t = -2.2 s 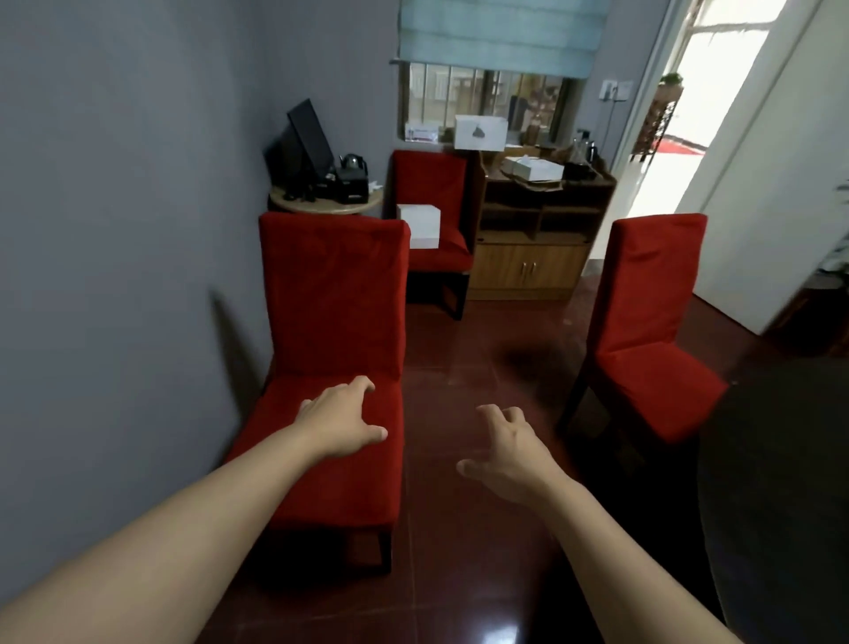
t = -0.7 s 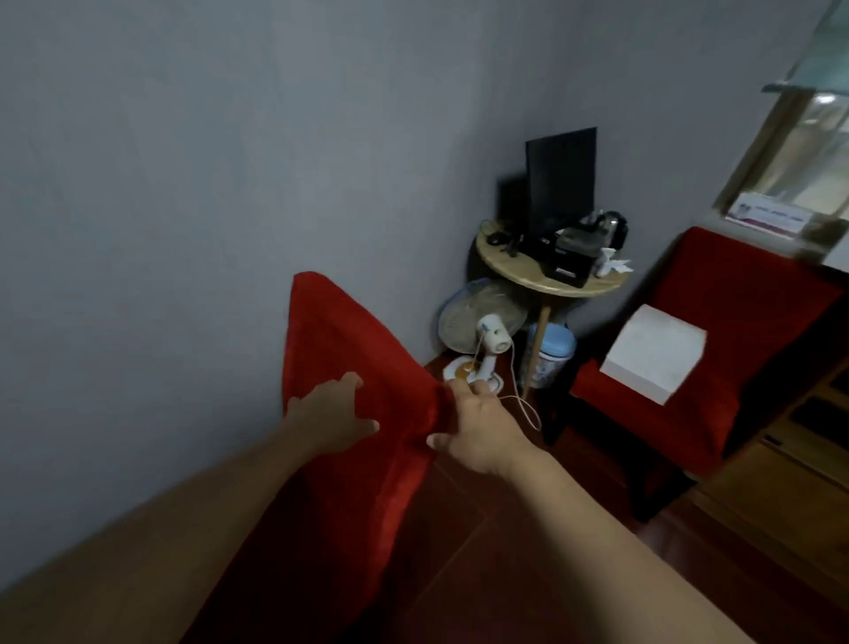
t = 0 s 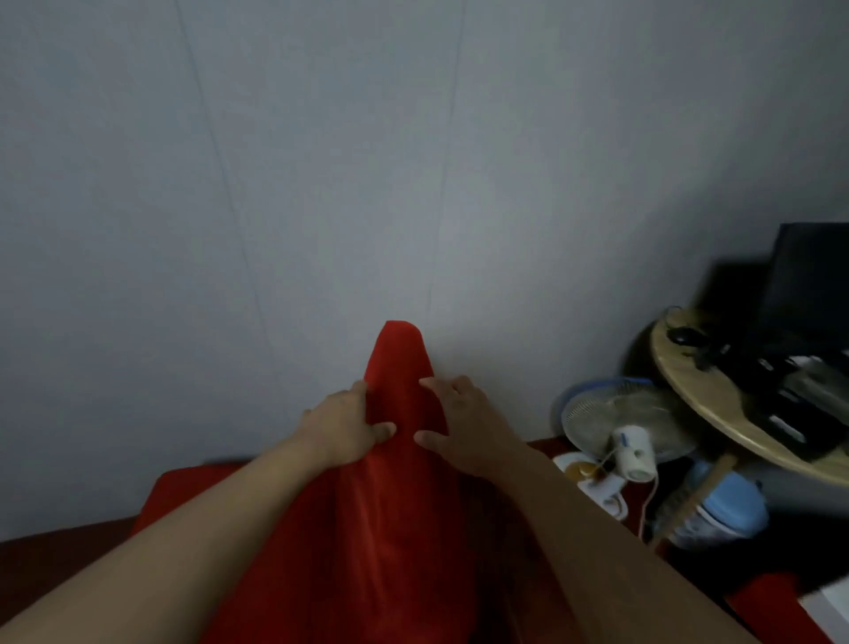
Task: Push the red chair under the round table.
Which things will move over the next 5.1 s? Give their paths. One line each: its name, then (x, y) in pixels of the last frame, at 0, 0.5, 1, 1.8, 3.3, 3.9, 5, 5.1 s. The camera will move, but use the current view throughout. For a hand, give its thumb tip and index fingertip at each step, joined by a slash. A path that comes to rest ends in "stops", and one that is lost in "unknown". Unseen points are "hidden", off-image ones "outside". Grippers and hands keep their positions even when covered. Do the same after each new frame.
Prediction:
red fabric-covered chair: (391, 485) (391, 485) (391, 485) (291, 555) outside outside outside outside
left hand: (394, 421)/(367, 384) (397, 410)/(353, 403) (411, 427)/(361, 430) (442, 485)/(396, 495) (408, 517)/(402, 560) (370, 510)/(351, 524) (260, 541)/(227, 583) (240, 567)/(199, 619)
right hand: (411, 429)/(422, 371) (426, 394)/(402, 360) (417, 417)/(376, 384) (437, 424)/(379, 410) (346, 452)/(321, 473) (305, 440)/(273, 463) (195, 486)/(147, 523) (180, 507)/(125, 549)

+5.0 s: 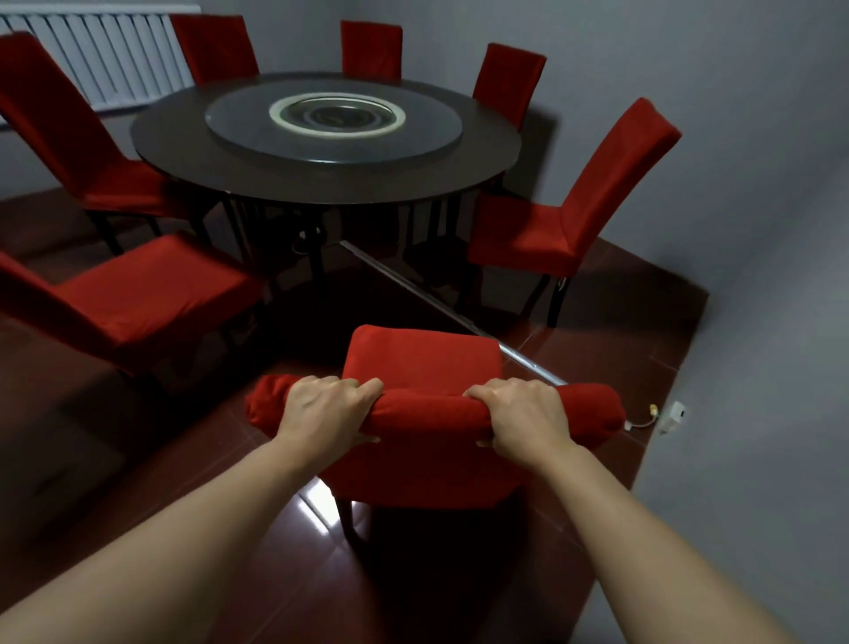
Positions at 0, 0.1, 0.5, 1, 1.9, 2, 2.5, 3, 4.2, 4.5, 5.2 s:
red fabric-covered chair: (427, 422) (422, 405) (428, 349) (474, 329) (455, 275) (457, 269) (453, 247) (462, 221) (483, 209) (480, 207) (486, 197)
left hand: (381, 443)/(367, 398) (377, 420)/(364, 376) (387, 392)/(372, 347) (441, 379)/(427, 337) (417, 314)/(399, 284) (422, 305)/(400, 276) (419, 299)/(415, 268) (431, 267)/(419, 238) (461, 244)/(448, 221) (456, 241)/(442, 218) (463, 231)/(449, 210)
right hand: (471, 434)/(460, 389) (462, 417)/(452, 373) (471, 369)/(459, 329) (516, 349)/(504, 314) (478, 292)/(464, 266) (477, 284)/(462, 258) (485, 270)/(466, 246) (484, 241)/(466, 219) (505, 234)/(483, 214) (499, 230)/(481, 209) (500, 220)/(485, 200)

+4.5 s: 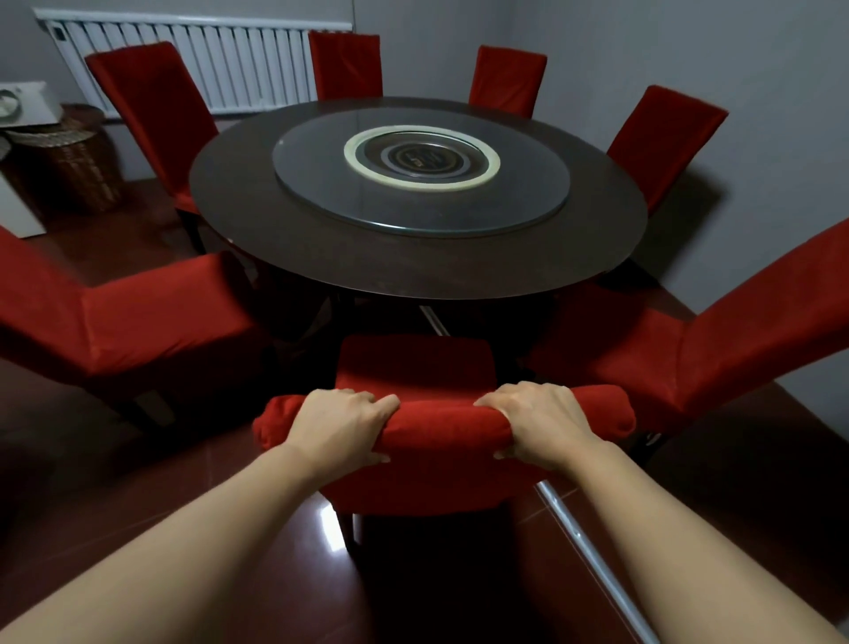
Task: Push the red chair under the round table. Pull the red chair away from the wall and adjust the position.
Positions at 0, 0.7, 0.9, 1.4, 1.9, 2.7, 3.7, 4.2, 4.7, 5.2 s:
red fabric-covered chair: (431, 432) (441, 418) (429, 411) (439, 413) (166, 321) stops
left hand: (393, 457)/(384, 408) (420, 433)/(410, 389) (403, 428)/(394, 385) (407, 425)/(398, 382) (377, 433)/(376, 350) (63, 460)/(46, 361) outside outside outside outside
right hand: (486, 451)/(469, 398) (504, 421)/(490, 375) (488, 416)/(477, 373) (490, 419)/(489, 373) (458, 447)/(471, 364) (196, 445)/(210, 345) outside outside outside outside

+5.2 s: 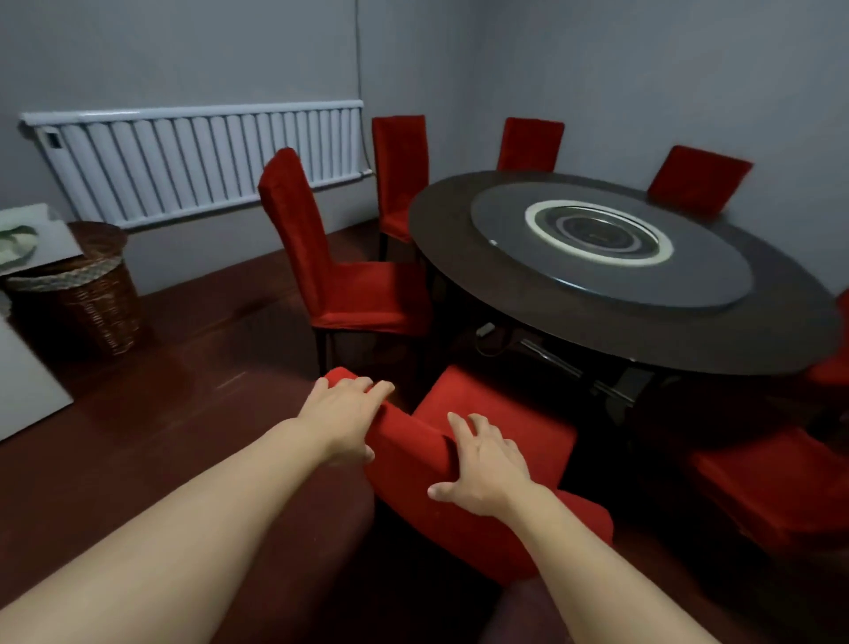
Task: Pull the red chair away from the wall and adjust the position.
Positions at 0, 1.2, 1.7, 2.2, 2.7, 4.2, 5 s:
red fabric-covered chair: (451, 471) (477, 460) (494, 450) (490, 454) (492, 446) (496, 423) (496, 425)
left hand: (375, 449)/(392, 375) (385, 409)/(408, 386) (431, 378)/(449, 356) (422, 406)/(441, 382) (430, 391)/(450, 369) (446, 361)/(467, 340) (445, 360)/(458, 342)
right hand: (427, 486)/(452, 407) (448, 449)/(464, 412) (493, 412)/(506, 377) (486, 442)/(499, 405) (493, 426)/(502, 394) (503, 391)/(510, 364) (501, 393)/(509, 362)

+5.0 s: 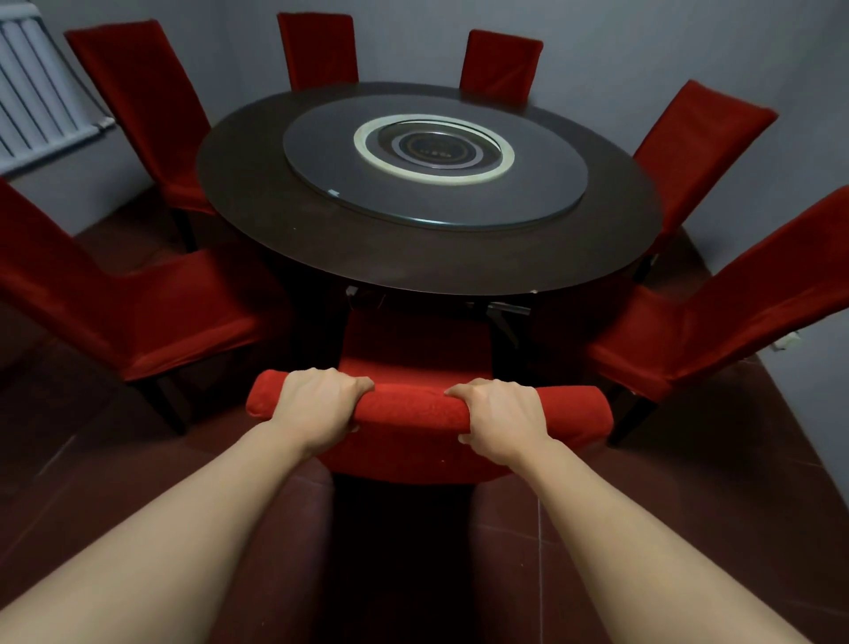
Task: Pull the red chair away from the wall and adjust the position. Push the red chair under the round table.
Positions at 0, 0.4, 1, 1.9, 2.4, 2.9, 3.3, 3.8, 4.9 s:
red fabric-covered chair: (418, 405) (416, 408) (218, 318) stops
red fabric-covered chair: (117, 308) (117, 308) (117, 308) (117, 308) (117, 308) (117, 308) (117, 308) (142, 294) (159, 291)
left hand: (361, 417)/(366, 381) (357, 429)/(366, 383) (267, 405)/(246, 335) outside outside outside outside outside outside
right hand: (451, 429)/(444, 381) (453, 438)/(444, 387) (314, 400)/(333, 322) outside outside outside outside outside outside

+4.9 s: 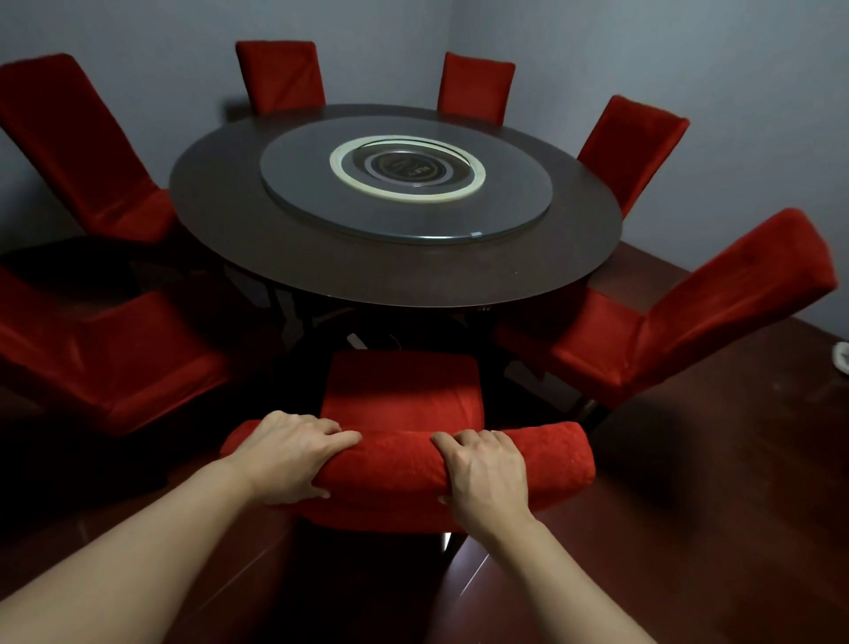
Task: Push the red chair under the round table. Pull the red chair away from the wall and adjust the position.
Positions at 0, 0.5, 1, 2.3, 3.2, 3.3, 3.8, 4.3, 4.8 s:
red fabric-covered chair: (405, 454) (424, 435) (448, 419) (452, 408) (468, 403) (469, 405) (460, 410) (472, 420) (472, 420)
left hand: (339, 489)/(365, 426) (372, 461)/(392, 403) (422, 437)/(431, 383) (426, 433)/(426, 375) (422, 406)/(450, 357) (422, 411)/(448, 360) (409, 420)/(423, 362) (412, 425)/(391, 352) (118, 450)/(102, 357)
right hand: (435, 488)/(436, 438) (462, 458)/(456, 402) (500, 431)/(491, 382) (500, 422)/(495, 376) (528, 411)/(526, 372) (523, 411)/(524, 376) (508, 421)/(508, 375) (464, 418)/(469, 337) (234, 429)/(266, 345)

